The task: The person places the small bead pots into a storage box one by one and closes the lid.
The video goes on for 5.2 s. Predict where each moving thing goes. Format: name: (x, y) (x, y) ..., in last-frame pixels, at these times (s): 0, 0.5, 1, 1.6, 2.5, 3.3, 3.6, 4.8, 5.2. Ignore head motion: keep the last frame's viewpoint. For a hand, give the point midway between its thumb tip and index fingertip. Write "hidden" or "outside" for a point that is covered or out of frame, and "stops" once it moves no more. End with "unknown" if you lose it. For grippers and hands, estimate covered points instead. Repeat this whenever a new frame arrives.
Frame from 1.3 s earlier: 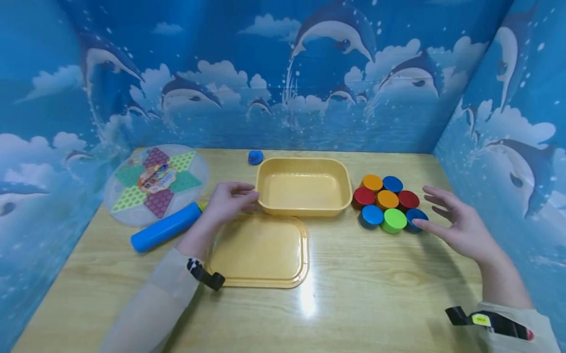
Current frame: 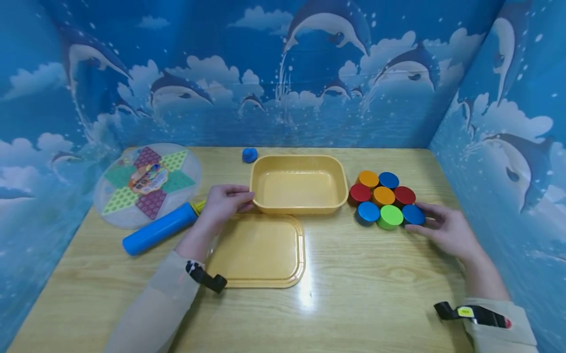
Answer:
blue-lidded bead pot: (413, 217) (419, 216) (419, 209) (406, 194) (356, 182) (312, 173) (302, 172) (273, 178) (269, 178)
right hand: (410, 214) (419, 214) (419, 207) (406, 192) (355, 179) (311, 172) (300, 171) (269, 178) (266, 178)

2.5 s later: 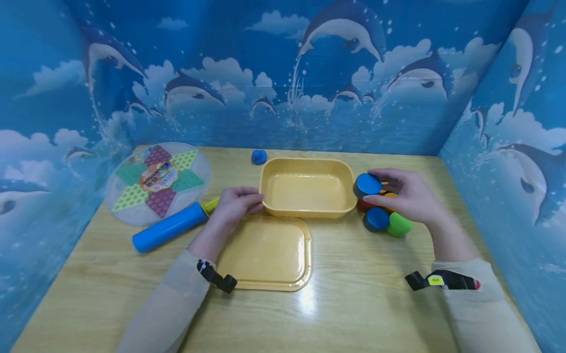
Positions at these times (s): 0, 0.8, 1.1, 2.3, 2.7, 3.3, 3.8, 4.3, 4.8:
blue-lidded bead pot: (367, 186) (323, 176) (312, 175) (282, 180) stops
right hand: (366, 184) (322, 175) (311, 174) (278, 180) (276, 180) (291, 176) (321, 176) (352, 180) (384, 185)

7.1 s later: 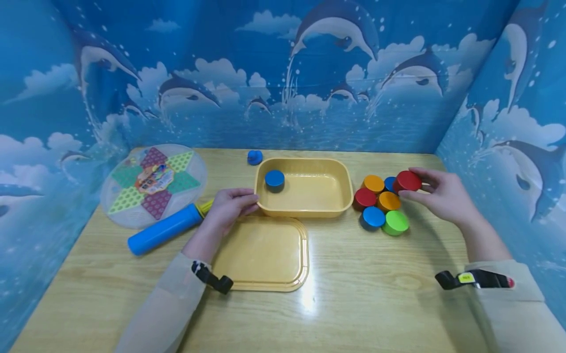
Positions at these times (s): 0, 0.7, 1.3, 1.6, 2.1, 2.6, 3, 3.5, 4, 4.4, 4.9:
red-lidded bead pot: (408, 183) (365, 173) (332, 172) (318, 174) (302, 177) (295, 180) stops
right hand: (403, 180) (361, 170) (329, 171) (315, 173) (298, 179) (291, 181) (290, 180) (315, 171) (361, 165) (390, 169) (396, 185)

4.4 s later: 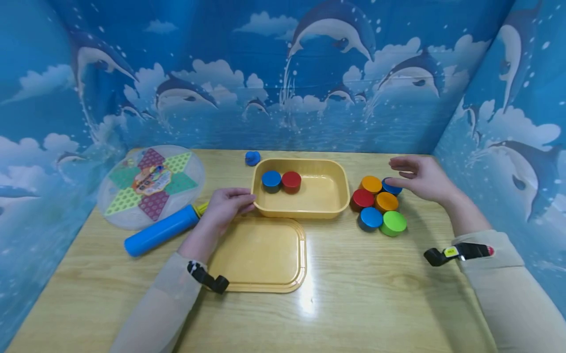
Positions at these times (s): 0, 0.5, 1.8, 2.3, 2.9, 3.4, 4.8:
blue-lidded bead pot: (392, 186) (392, 186) (382, 172) (348, 167) (318, 175) (310, 180) (312, 180)
right hand: (387, 170) (393, 186) (382, 171) (345, 166) (315, 174) (308, 181) (358, 179)

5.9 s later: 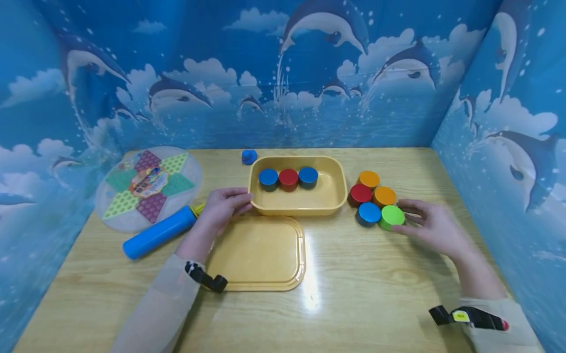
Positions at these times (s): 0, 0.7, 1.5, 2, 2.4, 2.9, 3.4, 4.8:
green-lidded bead pot: (392, 218) (394, 218) (378, 195) (332, 184) (296, 186) (272, 193) (265, 199) (267, 199)
right hand: (394, 214) (390, 216) (375, 195) (328, 186) (292, 189) (269, 193) (263, 200) (302, 187)

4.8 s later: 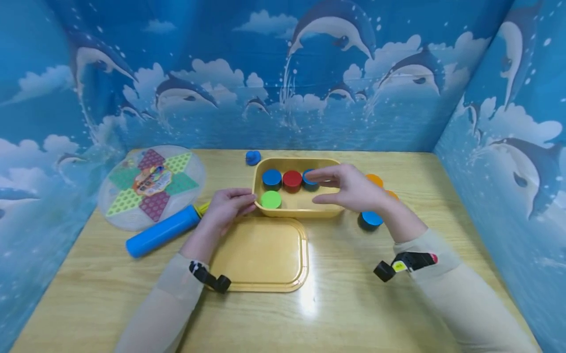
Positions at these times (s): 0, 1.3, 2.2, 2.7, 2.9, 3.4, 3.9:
orange-lidded bead pot: (388, 201) (388, 201) (394, 197) (389, 182) (374, 181) (340, 182) (316, 186)
right hand: (308, 189) (392, 196) (392, 195) (388, 179) (373, 177) (338, 180) (315, 186)

